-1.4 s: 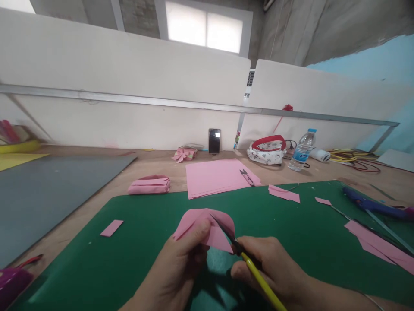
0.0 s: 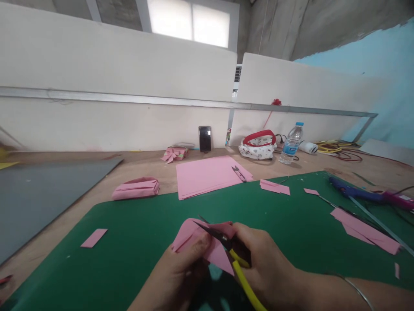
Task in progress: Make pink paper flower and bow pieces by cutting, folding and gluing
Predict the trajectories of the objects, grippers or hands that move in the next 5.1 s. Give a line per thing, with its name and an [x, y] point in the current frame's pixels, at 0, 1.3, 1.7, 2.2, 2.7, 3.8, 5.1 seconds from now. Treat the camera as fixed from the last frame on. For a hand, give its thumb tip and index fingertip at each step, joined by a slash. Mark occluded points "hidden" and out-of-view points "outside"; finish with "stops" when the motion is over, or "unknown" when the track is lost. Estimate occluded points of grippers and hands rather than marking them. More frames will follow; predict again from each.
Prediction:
folded pink paper petal cutout: [202, 239] [207, 242] [207, 241] [179, 221] [194, 229] [215, 233] [216, 248]
scissors with yellow and red handles: hidden [233, 251] [233, 249] [271, 213] [291, 205] stops
left hand: [213, 232]/[219, 224] [220, 237]/[220, 226] [219, 236]/[220, 226] [189, 211]/[199, 209] [205, 226]/[199, 245] [218, 232]/[223, 220] [212, 232]/[203, 215]

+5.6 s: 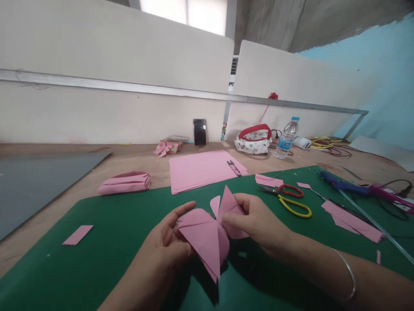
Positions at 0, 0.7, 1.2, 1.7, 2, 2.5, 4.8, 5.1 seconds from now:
folded pink paper petal cutout: [212, 232] [210, 235] [208, 233] [206, 229] [210, 231] [212, 230] [206, 244] [215, 231]
left hand: [201, 245]/[195, 205] [209, 230]/[194, 204] [215, 234]/[199, 206] [212, 229]/[198, 205] [211, 235]/[196, 206] [206, 234]/[187, 201] [189, 213]/[179, 194] [219, 271]/[221, 226]
right hand: [223, 220]/[220, 215] [224, 224]/[221, 228] [214, 235]/[211, 235] [210, 252]/[206, 230] [224, 230]/[215, 233] [227, 217]/[223, 213] [226, 240]/[221, 231] [220, 225]/[223, 219]

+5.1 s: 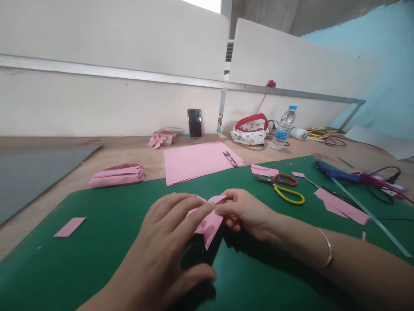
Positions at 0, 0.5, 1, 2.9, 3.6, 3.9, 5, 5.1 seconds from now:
folded pink paper petal cutout: [209, 219] [193, 210] [209, 226] [177, 210] [170, 211] [172, 213] [151, 198] [149, 197]
scissors with yellow and red handles: [279, 186] [279, 186] [278, 185] [277, 186] [230, 176] [207, 198] [201, 225] [198, 226]
left hand: [212, 256]/[214, 214] [193, 214]/[194, 214] [211, 250]/[216, 261] [189, 211]/[186, 197] [183, 209]/[184, 199] [187, 215]/[188, 199] unknown
right hand: [214, 213]/[217, 207] [252, 297]/[227, 274] [284, 192]/[272, 190] [291, 188]/[275, 182] [224, 194]/[224, 174] [196, 215]/[203, 191] [192, 235]/[201, 238] [188, 238]/[200, 240]

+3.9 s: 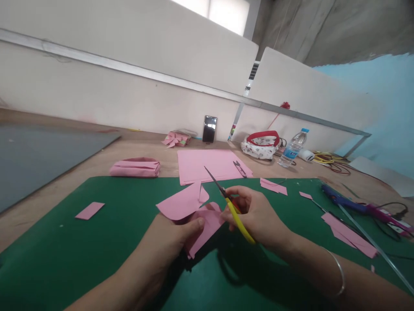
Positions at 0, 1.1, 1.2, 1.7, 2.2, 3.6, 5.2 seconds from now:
folded pink paper petal cutout: [194, 213] [178, 195] [177, 193] [179, 194] [179, 194] [180, 194] [187, 203]
scissors with yellow and red handles: [230, 203] [232, 228] [230, 228] [227, 229] [227, 230] [227, 234] [228, 236]
right hand: [218, 218]/[222, 196] [220, 236]/[220, 241] [218, 238]/[220, 244] [212, 243]/[219, 246] [212, 247]/[220, 247] [212, 246]/[217, 251] [216, 252]/[229, 254]

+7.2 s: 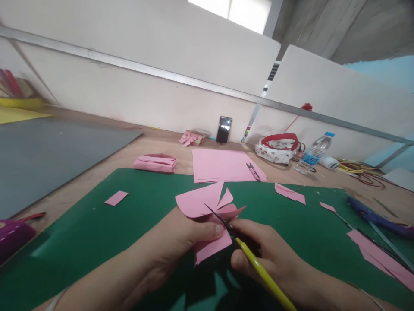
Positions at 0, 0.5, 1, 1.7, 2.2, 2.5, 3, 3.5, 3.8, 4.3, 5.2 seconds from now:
folded pink paper petal cutout: [210, 213] [209, 213] [210, 213] [218, 206] [212, 207] [208, 198] [211, 200] stops
scissors with yellow and red handles: [241, 244] [241, 243] [241, 243] [247, 232] [257, 234] [251, 237] [249, 236] stops
left hand: [229, 231]/[236, 208] [232, 229]/[238, 210] [228, 230]/[239, 212] [235, 229]/[241, 202] [226, 214]/[226, 197] [221, 205]/[220, 188] [226, 206]/[220, 191] [226, 204]/[219, 190] [226, 205]/[219, 190] [224, 206]/[219, 193] [231, 214]/[227, 197]
right hand: [224, 263]/[226, 253] [225, 257]/[229, 256] [223, 256]/[228, 256] [231, 242]/[239, 245] [241, 246]/[246, 249] [236, 248]/[242, 250] [233, 250]/[250, 248] stops

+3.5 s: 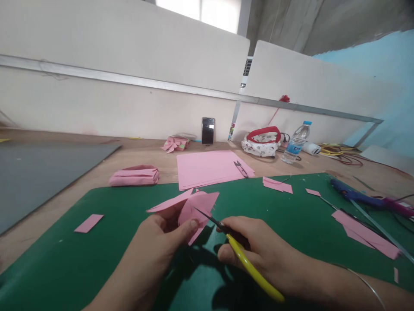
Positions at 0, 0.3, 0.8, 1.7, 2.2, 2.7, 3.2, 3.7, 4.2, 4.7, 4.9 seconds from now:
left hand: [205, 211]/[201, 196] [205, 213]/[201, 196] [204, 214]/[201, 199] [210, 221]/[209, 202] [208, 221]/[207, 202] [215, 220]/[204, 189] [216, 217]/[208, 192] [213, 224]/[206, 194] [214, 236]/[220, 216] [214, 236]/[215, 225] [212, 236]/[216, 229]
right hand: [217, 259]/[233, 253] [216, 257]/[233, 252] [216, 254]/[234, 254] [214, 257]/[234, 254] [214, 261]/[234, 257] [212, 257]/[231, 253] [212, 257]/[232, 254] [213, 261]/[235, 253] [218, 257]/[222, 250] [217, 253]/[228, 247] [217, 253]/[231, 248]

